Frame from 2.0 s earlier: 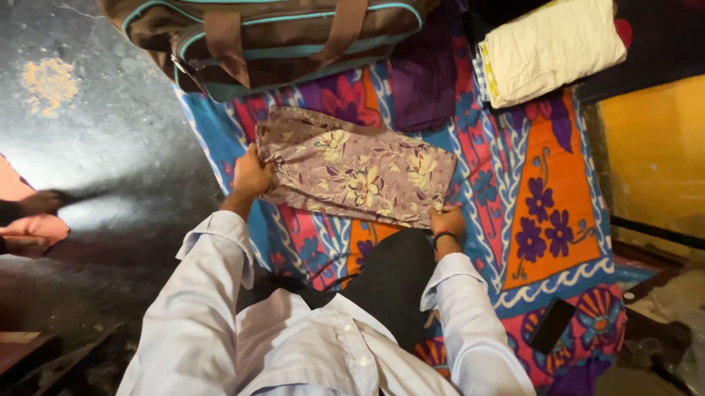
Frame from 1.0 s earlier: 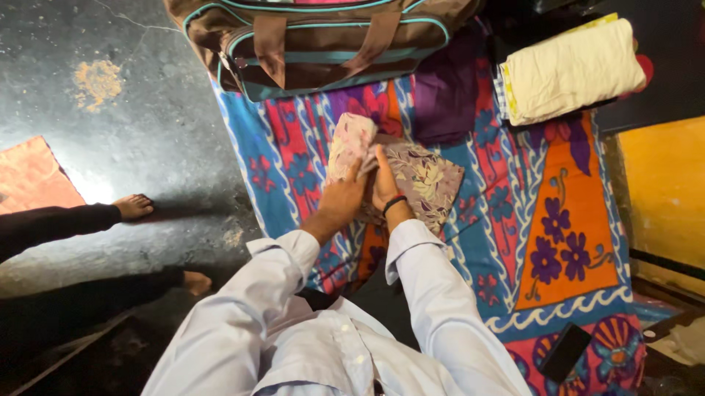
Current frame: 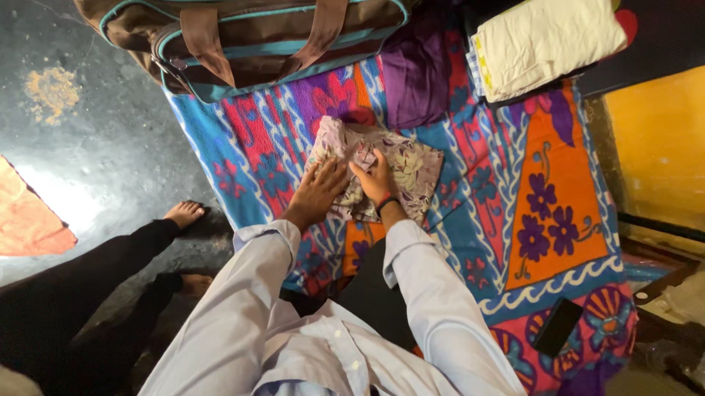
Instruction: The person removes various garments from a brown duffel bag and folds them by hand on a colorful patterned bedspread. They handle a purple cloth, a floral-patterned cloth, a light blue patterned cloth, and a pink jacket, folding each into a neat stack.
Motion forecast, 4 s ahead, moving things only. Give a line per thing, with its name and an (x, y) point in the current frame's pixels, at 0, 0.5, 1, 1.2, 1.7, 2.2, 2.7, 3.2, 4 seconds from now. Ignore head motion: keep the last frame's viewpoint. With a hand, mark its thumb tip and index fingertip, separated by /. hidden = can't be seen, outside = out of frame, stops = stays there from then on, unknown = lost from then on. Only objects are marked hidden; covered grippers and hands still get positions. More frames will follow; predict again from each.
mauve floral cloth: (374, 173) (375, 177) (377, 182) (371, 185) (362, 185) (359, 181) (352, 178) (349, 166) (336, 161)
left hand: (328, 205)/(348, 177) (342, 215)/(352, 176) (348, 185)/(356, 151) (345, 178)/(360, 149) (308, 186)/(288, 168) (318, 173)/(303, 163) (334, 215)/(341, 182) (326, 176)/(320, 176) (306, 162)/(296, 162)
right hand: (351, 163)/(372, 142) (364, 180)/(375, 159) (346, 215)/(358, 182) (348, 222)/(359, 192) (407, 213)/(434, 200) (406, 209)/(415, 205) (381, 198)/(392, 189) (336, 207)/(329, 179) (412, 109)/(417, 115)

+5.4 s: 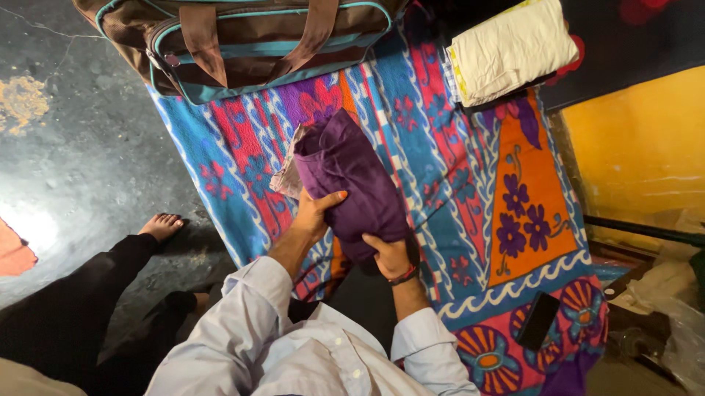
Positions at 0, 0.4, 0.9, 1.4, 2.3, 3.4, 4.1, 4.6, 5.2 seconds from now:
mauve floral cloth: (289, 171) (289, 171) (323, 176) (327, 175) (340, 151) (325, 185) (328, 168) (365, 172) (513, 122)
purple cloth: (350, 185) (346, 219) (399, 247) (378, 275) (316, 165) (275, 173) (284, 196) (378, 188) (464, 153)
left hand: (347, 194)/(338, 165) (338, 211)/(338, 185) (311, 204)/(331, 186) (325, 204)/(335, 203) (345, 165)/(344, 161) (302, 219)/(314, 203) (328, 206)/(346, 175) (342, 263)/(364, 236) (344, 268)/(350, 253)
right hand: (367, 240)/(375, 213) (402, 242)/(380, 192) (415, 253)/(416, 227) (397, 275)/(394, 246) (318, 196)/(313, 181) (333, 224)/(342, 197) (356, 203)/(342, 199) (376, 191)/(379, 184) (504, 141)/(507, 155)

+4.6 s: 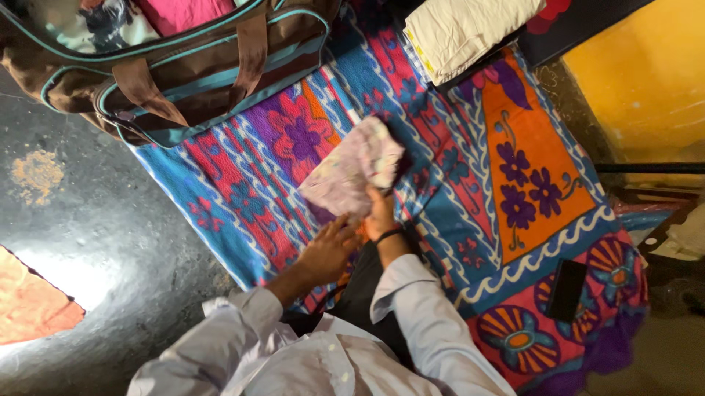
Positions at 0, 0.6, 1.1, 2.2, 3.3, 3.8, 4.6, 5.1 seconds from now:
mauve floral cloth: (355, 168) (498, 86) (463, 74) stops
purple cloth: (369, 181) (453, 129) (428, 110) stops
larger light blue tie-dye garment: (88, 24) (88, 24) (88, 24) (82, 28) (100, 25) (87, 4) (99, 13) outside
left hand: (344, 263)/(360, 233) (347, 267)/(350, 251) (266, 100)/(269, 77) (139, 61)/(118, 32) (110, 39)/(100, 21) (78, 4)/outside (139, 78)/(142, 19) (44, 11)/outside
right hand: (368, 186)/(370, 178) (489, 109)/(498, 122) (378, 137)/(399, 127) (174, 107)/(174, 93) (192, 131)/(170, 89) (192, 129)/(171, 85) (186, 127)/(163, 82) (182, 125)/(168, 86)

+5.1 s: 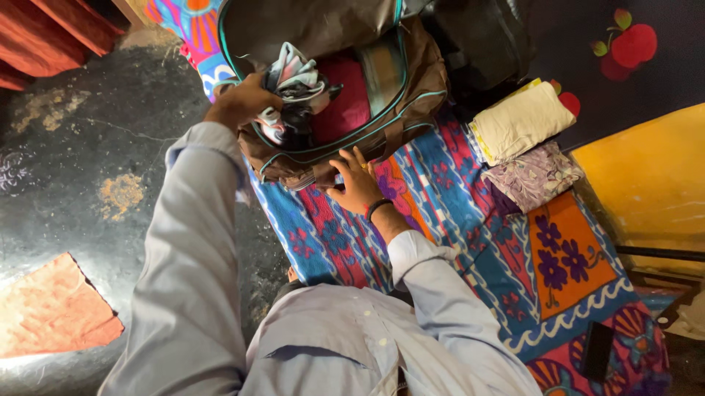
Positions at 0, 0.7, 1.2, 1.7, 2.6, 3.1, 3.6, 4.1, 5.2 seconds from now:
larger light blue tie-dye garment: (293, 93) (346, 202) (362, 237) (368, 261) (364, 255) (366, 259) (370, 255) stops
left hand: (276, 105)/(271, 87) (297, 179)/(321, 177) (330, 220)/(336, 207) (328, 223)/(333, 222) (349, 232)/(374, 229) (372, 253)/(365, 239) (363, 245)/(358, 236) (357, 250)/(357, 233) (349, 247)/(348, 230)
right hand: (332, 192)/(333, 163) (392, 204)/(384, 187) (394, 224)/(396, 211) (409, 241)/(404, 227) (362, 278)/(382, 244) (367, 273)/(380, 228) (388, 268)/(393, 224) (372, 278)/(382, 230) (384, 270)/(369, 237)

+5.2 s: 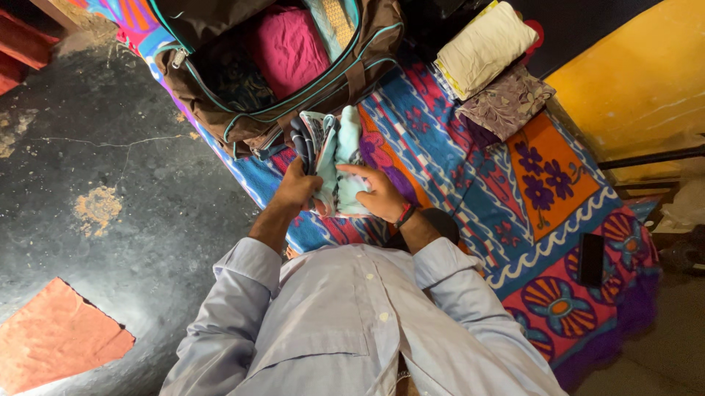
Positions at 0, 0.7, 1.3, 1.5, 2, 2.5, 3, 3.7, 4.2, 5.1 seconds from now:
larger light blue tie-dye garment: (331, 162) (374, 155) (378, 162) (380, 150) (334, 182) stops
small light blue tie-dye garment: (322, 165) (330, 174) (333, 180) (332, 179) (328, 160) (345, 161) (378, 173) (388, 146) (341, 148) (349, 140)
left hand: (322, 181)/(318, 166) (314, 188)/(310, 160) (308, 213)/(296, 199) (315, 223)/(303, 208) (294, 219)/(289, 207) (306, 181)/(321, 188) (374, 200)/(373, 173) (356, 184)/(355, 167) (326, 163)/(340, 148) (348, 153)/(358, 136)
right hand: (360, 196)/(338, 166) (407, 189)/(403, 156) (399, 199)/(404, 186) (367, 192)/(370, 180) (330, 167)/(332, 166) (362, 176)/(356, 153) (391, 207)/(405, 176) (381, 173)/(393, 138) (336, 206)/(343, 170) (345, 184)/(342, 154)

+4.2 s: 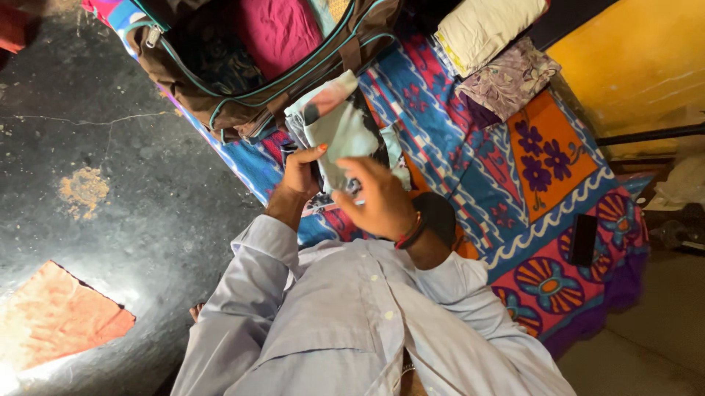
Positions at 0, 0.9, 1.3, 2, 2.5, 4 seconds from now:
larger light blue tie-dye garment: (347, 181) (347, 181) (347, 181) (347, 181) (347, 181) (391, 150)
small light blue tie-dye garment: (336, 130) (345, 122) (346, 126) (360, 128) (360, 196) (542, 149)
left hand: (321, 147)/(335, 129) (345, 137)/(355, 117) (356, 164)/(348, 120) (361, 178)/(357, 131) (348, 207)/(365, 176) (355, 181)/(346, 175)
right hand: (334, 196)/(340, 157) (342, 170)/(339, 137) (349, 165)/(363, 128) (377, 134)/(363, 138) (370, 183)/(373, 128) (575, 160)/(581, 151)

